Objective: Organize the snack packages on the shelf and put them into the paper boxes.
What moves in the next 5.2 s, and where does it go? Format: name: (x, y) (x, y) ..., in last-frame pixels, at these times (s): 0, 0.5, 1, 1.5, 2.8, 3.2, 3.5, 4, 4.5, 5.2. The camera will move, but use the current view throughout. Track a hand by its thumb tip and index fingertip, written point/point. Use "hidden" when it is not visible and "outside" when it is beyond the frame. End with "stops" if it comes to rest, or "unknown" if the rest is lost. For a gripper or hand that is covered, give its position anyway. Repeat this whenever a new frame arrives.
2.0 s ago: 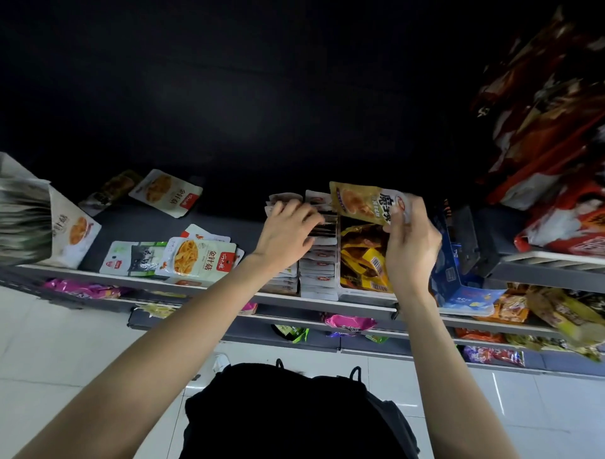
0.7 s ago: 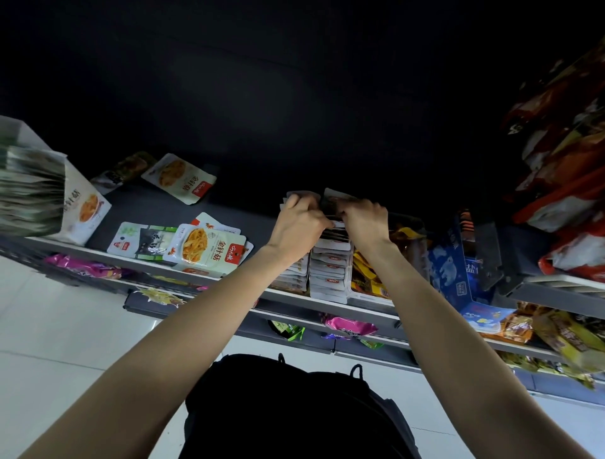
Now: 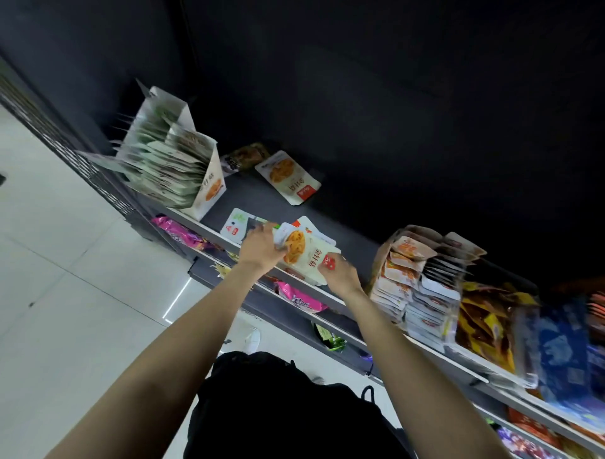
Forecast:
white enoki mushroom packet: (307, 254) (301, 247) (261, 190) (205, 107) (178, 135) hidden hidden hidden hidden hidden
white enoki mushroom packet: (288, 177) (288, 177) (288, 177) (288, 177) (288, 177) (288, 177) (288, 177) (271, 210) (259, 192) (241, 127)
left hand: (289, 246)/(274, 227) (282, 240)/(279, 230) (183, 175)/(183, 160) (180, 158)/(187, 146) (165, 149)/(179, 152) (206, 193)/(208, 187) (245, 227)/(243, 213) (246, 230)/(243, 221) (244, 211)/(238, 202) (181, 139)/(184, 109)
right hand: (320, 265)/(324, 257) (313, 251)/(335, 252) (271, 201)/(283, 193) (224, 114)/(241, 109) (193, 135)/(188, 136) (265, 198)/(260, 189) (275, 207)/(286, 188) (278, 212)/(292, 196) (274, 196)/(277, 190) (242, 119)/(244, 132)

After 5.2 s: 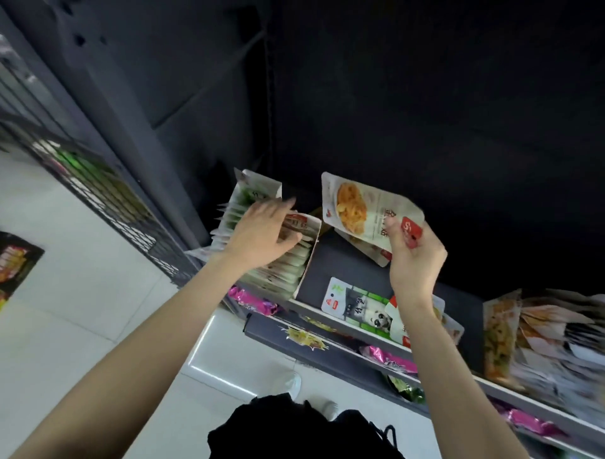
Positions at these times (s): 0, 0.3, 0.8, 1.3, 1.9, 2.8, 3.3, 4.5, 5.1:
white enoki mushroom packet: (369, 213) (297, 204) (270, 212) (278, 213) hidden hidden hidden hidden hidden
white enoki mushroom packet: (402, 324) (402, 324) (402, 324) (402, 324) (402, 324) (395, 284) (321, 196) hidden hidden
white enoki mushroom packet: (452, 328) (452, 328) (452, 328) (452, 328) (452, 328) (452, 328) (452, 328) (452, 328) (431, 312)
left hand: (301, 229)/(295, 196) (281, 252)/(289, 237) (277, 247)/(285, 240) (276, 242)/(284, 232) (399, 330)/(382, 311) (385, 264)/(381, 248) (302, 252)/(292, 239) (354, 293)/(354, 284) (399, 300)/(395, 297)
right hand: (392, 215)/(391, 226) (333, 208)/(326, 196) (301, 205)/(287, 198) (308, 220)/(295, 216) (431, 346)/(431, 329) (419, 281)/(417, 274) (340, 201)/(335, 204) (400, 313)/(395, 299) (426, 328)/(433, 306)

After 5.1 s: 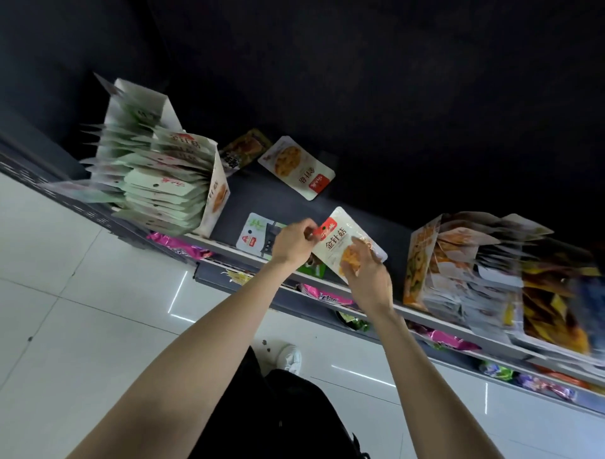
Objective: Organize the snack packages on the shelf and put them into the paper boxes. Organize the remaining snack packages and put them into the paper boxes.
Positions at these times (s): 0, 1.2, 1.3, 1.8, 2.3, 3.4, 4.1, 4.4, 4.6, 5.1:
white enoki mushroom packet: (345, 243) (178, 84) (141, 105) (161, 140) hidden hidden hidden hidden hidden hidden
white enoki mushroom packet: (297, 167) (297, 167) (297, 167) (297, 167) (297, 167) (286, 205) (206, 180) (175, 113) (144, 96) (158, 134)
left hand: (319, 234)/(317, 231) (165, 176)/(169, 171) (164, 176)/(168, 171) (162, 166)/(168, 164) (248, 229)/(249, 220) (264, 238)/(264, 234) (167, 164)/(173, 158) (157, 154)/(168, 124) (152, 163)/(159, 159) (150, 161)/(157, 160)
right hand: (344, 261)/(353, 238) (237, 120)/(238, 106) (213, 128)/(203, 118) (209, 147)/(189, 140) (293, 225)/(284, 211) (301, 205)/(307, 188) (226, 186)/(248, 174) (236, 143)/(238, 129) (212, 117)/(198, 97) (191, 128)/(172, 120)

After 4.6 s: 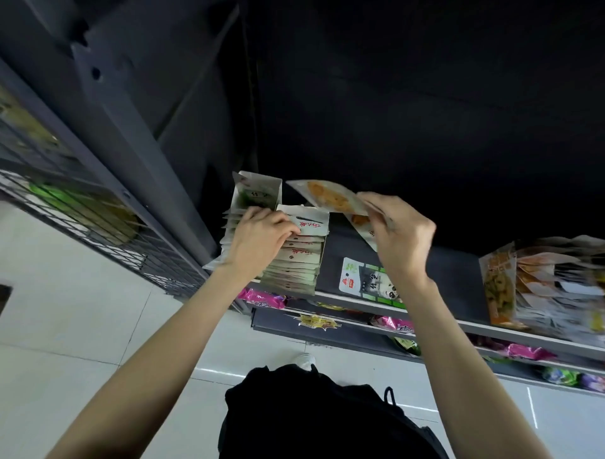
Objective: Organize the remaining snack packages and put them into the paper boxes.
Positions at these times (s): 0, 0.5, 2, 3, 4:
white enoki mushroom packet: (333, 197) (297, 214) hidden hidden hidden
green panda snack packet: (372, 283) (372, 283) (393, 277) (312, 162) (249, 202)
left hand: (287, 236)/(295, 232) (288, 235)/(296, 234) (379, 268)/(379, 259) (257, 218)/(262, 181) (248, 250)/(254, 245)
right hand: (373, 203)/(365, 191) (321, 205)/(301, 200) (413, 282)/(428, 246) (337, 170)/(335, 163) (281, 200)/(254, 184)

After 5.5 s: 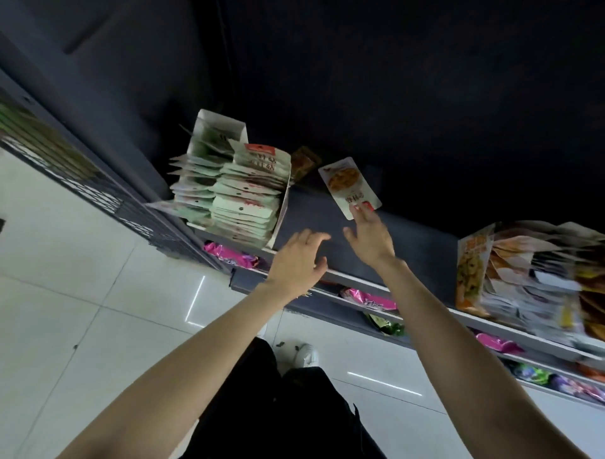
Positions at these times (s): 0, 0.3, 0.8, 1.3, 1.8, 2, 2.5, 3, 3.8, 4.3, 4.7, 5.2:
white enoki mushroom packet: (349, 187) (348, 212) (357, 248) (355, 246) (340, 128) (273, 137) (257, 162) hidden hidden hidden hidden hidden
gold konjac snack packet: (302, 162) (302, 162) (302, 162) (302, 162) (302, 162) (302, 162) (302, 162) (302, 162) (317, 191) (339, 232) (385, 262) (541, 319)
left hand: (324, 256)/(328, 234) (331, 240)/(332, 216) (347, 256)/(347, 221) (331, 244)/(322, 233) (249, 181)/(252, 174) (248, 186)/(250, 192) (248, 190)/(251, 187) (259, 184)/(258, 159) (270, 225)/(265, 186) (301, 246)/(302, 224) (379, 253)/(374, 247) (545, 306)/(547, 282)
right hand: (347, 227)/(354, 205) (353, 253)/(352, 243) (373, 260)/(381, 245) (372, 261)/(369, 243) (354, 144)/(357, 138) (303, 145)/(299, 136) (285, 163)/(264, 155) (330, 186)/(321, 174) (313, 216)/(317, 198) (341, 249)/(346, 226) (369, 281)/(413, 235) (583, 343)/(583, 345)

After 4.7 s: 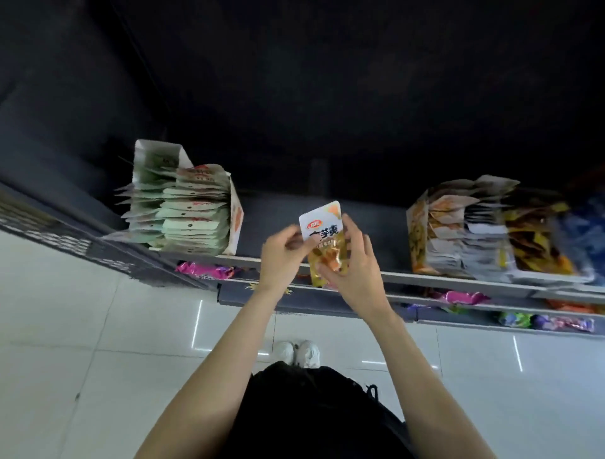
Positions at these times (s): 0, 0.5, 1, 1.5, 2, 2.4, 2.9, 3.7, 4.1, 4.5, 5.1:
gold konjac snack packet: (324, 243) (458, 264) (582, 199) (502, 197) hidden hidden hidden hidden hidden hidden hidden
paper box of orange-and-white packets: (440, 230) (440, 230) (440, 230) (440, 230) (443, 231) (460, 227) stops
left hand: (319, 237)/(315, 233) (454, 252)/(454, 232) (480, 212)/(478, 176) (435, 227)/(423, 205) (420, 223)/(418, 211) (397, 222)/(398, 204) (461, 250)/(453, 213) (476, 225)/(478, 201) (466, 215)/(472, 209) (486, 234)/(468, 215) (463, 230)/(464, 225)
right hand: (314, 264)/(344, 215) (495, 277)/(496, 279) outside (526, 199)/(504, 187) (506, 211)/(501, 200) (508, 230)/(520, 201) (494, 224)/(496, 195) (491, 211)/(491, 183) (489, 216)/(490, 187) (492, 213)/(488, 186) (492, 223)/(492, 213)

